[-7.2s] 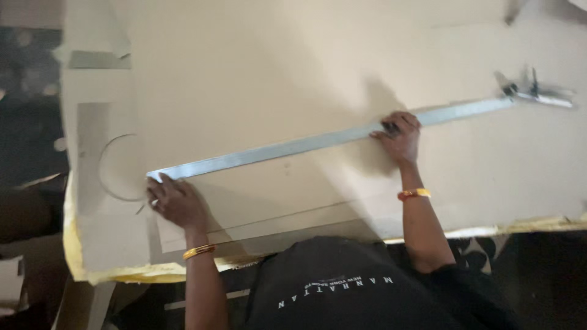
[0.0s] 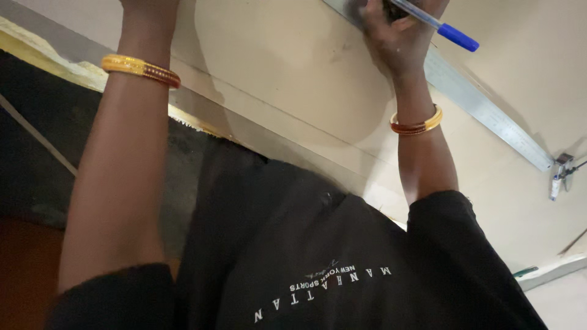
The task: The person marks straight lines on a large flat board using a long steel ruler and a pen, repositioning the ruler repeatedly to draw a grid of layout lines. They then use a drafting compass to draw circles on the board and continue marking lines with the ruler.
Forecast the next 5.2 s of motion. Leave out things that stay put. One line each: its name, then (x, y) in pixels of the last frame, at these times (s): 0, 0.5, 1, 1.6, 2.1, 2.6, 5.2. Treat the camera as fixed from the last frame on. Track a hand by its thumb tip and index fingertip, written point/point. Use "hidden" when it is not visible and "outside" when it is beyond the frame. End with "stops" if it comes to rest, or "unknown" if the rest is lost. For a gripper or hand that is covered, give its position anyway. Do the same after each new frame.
long steel ruler: (431, 69) (443, 90) (448, 89) (445, 88) (443, 85) (443, 78) (395, 39)
blue-capped ballpoint pen: (431, 21) (406, 78) (408, 74) (414, 80) (407, 78) (406, 76) outside
small dark round object: (393, 9) (403, 51) (407, 47) (410, 57) (405, 50) (403, 47) hidden
right hand: outside (377, 56)/(407, 36) (388, 58)/(409, 36) (390, 56)/(413, 46) (388, 52)/(411, 38) (392, 53)/(407, 38) outside

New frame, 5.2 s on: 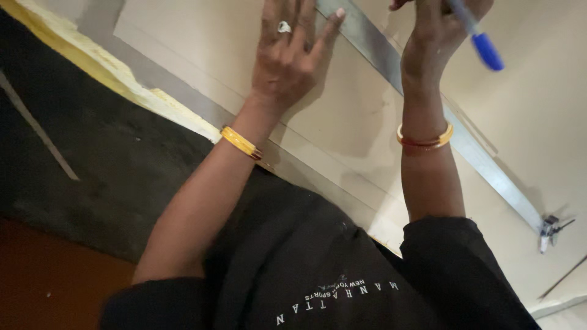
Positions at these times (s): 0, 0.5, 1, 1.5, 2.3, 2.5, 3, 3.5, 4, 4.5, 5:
long steel ruler: (427, 103) (430, 94) (433, 95) (434, 95) (460, 148) (481, 171) (484, 167) (481, 164) (483, 165) (479, 159) (489, 164)
blue-capped ballpoint pen: (471, 26) (417, 48) (418, 46) (420, 46) (457, 151) (469, 179) (468, 176) (468, 175) (470, 179) (471, 179) (481, 153)
small dark round object: hidden (386, 30) (386, 34) (389, 31) (460, 134) (469, 159) (471, 160) (472, 158) (474, 159) (474, 160) (483, 136)
left hand: (311, 37)/(336, 10) (298, 41)/(335, 10) (302, 42)/(333, 13) (298, 37)/(338, 9) (346, 83)/(366, 60) (363, 99)/(388, 79) (354, 98)/(394, 74) (349, 96)/(392, 74) (345, 92)/(389, 70) (345, 93)/(386, 72) (344, 99)/(389, 75)
right hand: outside (366, 16)/(375, 18) (369, 20)/(373, 32) (370, 15)/(377, 29) (448, 123)/(463, 117) (453, 154)/(477, 150) (465, 161)/(477, 154) (461, 159)/(478, 156) (455, 162)/(480, 156) (464, 160)/(479, 155) (467, 129)/(468, 127)

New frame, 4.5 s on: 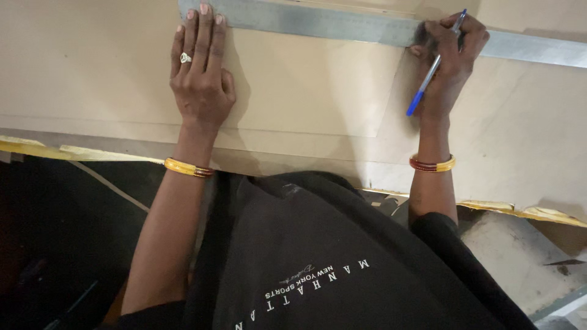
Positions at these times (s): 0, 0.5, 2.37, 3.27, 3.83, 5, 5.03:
long steel ruler: (413, 34) (426, 32) (408, 22) (411, 20) (412, 20) (483, 19) (481, 20)
blue-capped ballpoint pen: (437, 63) (384, 29) hidden outside outside (501, 51) (498, 47)
small dark round object: (427, 37) (371, 6) hidden outside outside (488, 22) (486, 23)
beige cardboard sheet: (211, 46) (211, 46) (211, 46) (211, 46) (211, 46) (212, 16) (211, 15)
left hand: (211, 63)/(219, 16) (213, 68)/(221, 17) (231, 68)/(234, 21) (237, 67)/(241, 22) (237, 66)/(241, 20) (174, 36)/outside (174, 36)/outside
right hand: (419, 45)/(422, 27) (346, 12)/(344, 9) unknown

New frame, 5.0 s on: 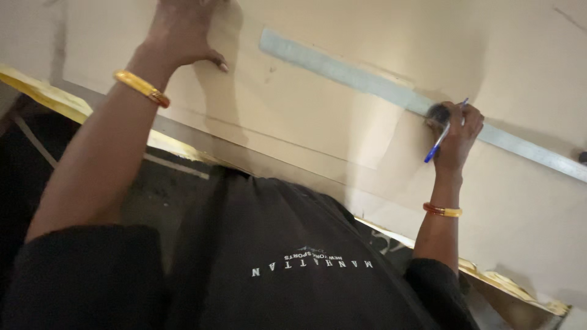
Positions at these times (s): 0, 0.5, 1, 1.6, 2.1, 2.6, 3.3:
long steel ruler: (436, 112) (468, 106) (432, 81) (370, 81) (370, 82) stops
blue-capped ballpoint pen: (446, 131) (473, 122) (433, 95) (361, 87) (359, 91) (356, 93) (362, 68)
small dark round object: (438, 115) (470, 107) (428, 75) (357, 72) (351, 72) (350, 74) (359, 45)
beige cardboard sheet: (252, 62) (145, 50) (246, 40) (245, 70) stops
left hand: (225, 66)/(218, 6) outside (273, 105)/(268, 100) (194, 26)/outside (182, 25)/outside (174, 29)/outside (167, 36)/(172, 30)
right hand: (430, 127)/(444, 104) (455, 108)/(479, 98) (407, 76)/(434, 71) (335, 78)/(359, 65) (334, 81)/(351, 66) (332, 78)/(350, 67) (347, 42)/(347, 26)

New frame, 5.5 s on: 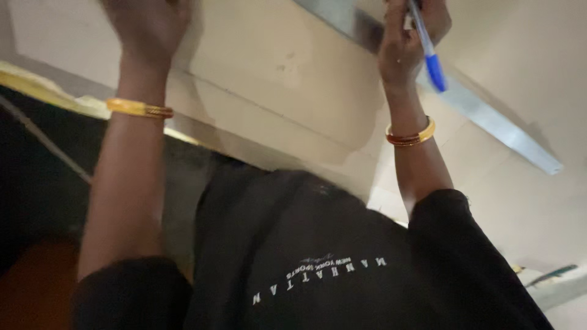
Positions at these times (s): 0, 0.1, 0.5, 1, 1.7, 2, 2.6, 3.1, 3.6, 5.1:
long steel ruler: hidden (410, 66) (428, 78) (425, 79) (407, 69) (411, 70) (410, 69) (407, 68) (407, 67) (381, 45)
blue-capped ballpoint pen: (426, 41) (406, 63) (381, 73) (388, 87) (391, 91) (390, 90) (388, 91) (387, 91) (387, 92) outside
small dark round object: hidden hidden (386, 42) (393, 54) (393, 62) (394, 60) (389, 59) (386, 59) (389, 60) outside
right hand: outside (391, 12)/(400, 9) (370, 52)/(387, 33) (371, 62)/(399, 47) (369, 68)/(399, 56) (370, 65)/(399, 54) (372, 62)/(394, 53) (374, 61)/(391, 52) (378, 64)/(389, 52) outside

